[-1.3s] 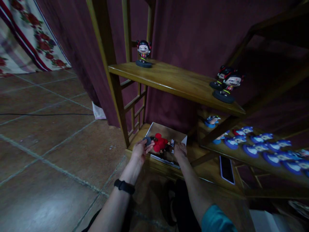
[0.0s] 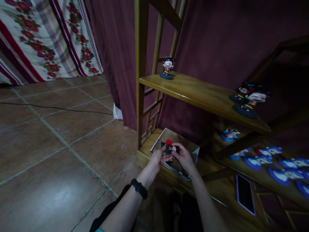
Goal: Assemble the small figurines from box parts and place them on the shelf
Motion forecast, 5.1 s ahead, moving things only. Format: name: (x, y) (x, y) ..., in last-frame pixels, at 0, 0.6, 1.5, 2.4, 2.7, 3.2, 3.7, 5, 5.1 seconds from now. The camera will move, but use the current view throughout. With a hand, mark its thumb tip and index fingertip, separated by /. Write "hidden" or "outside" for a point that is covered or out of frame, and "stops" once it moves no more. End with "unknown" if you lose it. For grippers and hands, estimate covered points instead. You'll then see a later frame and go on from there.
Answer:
small black-haired figurine: (174, 149) (172, 150) (173, 149) (172, 151) (172, 152) (172, 148) (171, 148) (167, 153) (168, 155)
dark round figurine base: (168, 150) (166, 151) hidden hidden hidden hidden hidden (165, 158) (165, 160)
left hand: (166, 146)/(169, 149) (167, 146)/(170, 150) (168, 148)/(170, 149) (168, 148)/(168, 152) (169, 150)/(169, 154) (167, 149)/(168, 151) (166, 149)/(167, 151) (164, 155)/(166, 157) (164, 158)/(165, 160)
right hand: (174, 153)/(173, 146) (174, 153)/(169, 148) (173, 151)/(171, 145) (172, 153)/(170, 147) (171, 154)/(168, 148) (170, 151)/(171, 145) (169, 151)/(170, 147) (168, 157)/(170, 149) (170, 161)/(171, 153)

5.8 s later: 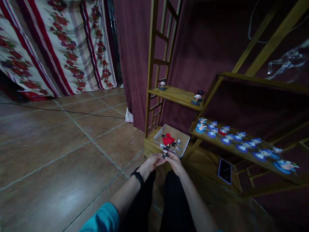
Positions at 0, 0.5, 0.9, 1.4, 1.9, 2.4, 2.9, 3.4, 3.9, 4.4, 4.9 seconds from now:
left hand: (164, 155)/(164, 156) (163, 156)/(163, 152) (162, 155)/(162, 152) (161, 156)/(160, 152) (163, 157)/(162, 154) (163, 157)/(162, 154) (161, 156)/(161, 152) (161, 156)/(160, 152) stops
right hand: (166, 158)/(165, 153) (166, 157)/(165, 152) (166, 155)/(165, 151) (164, 152)/(163, 151) (167, 151)/(164, 150) (166, 151)/(163, 150) (164, 155)/(164, 152) stops

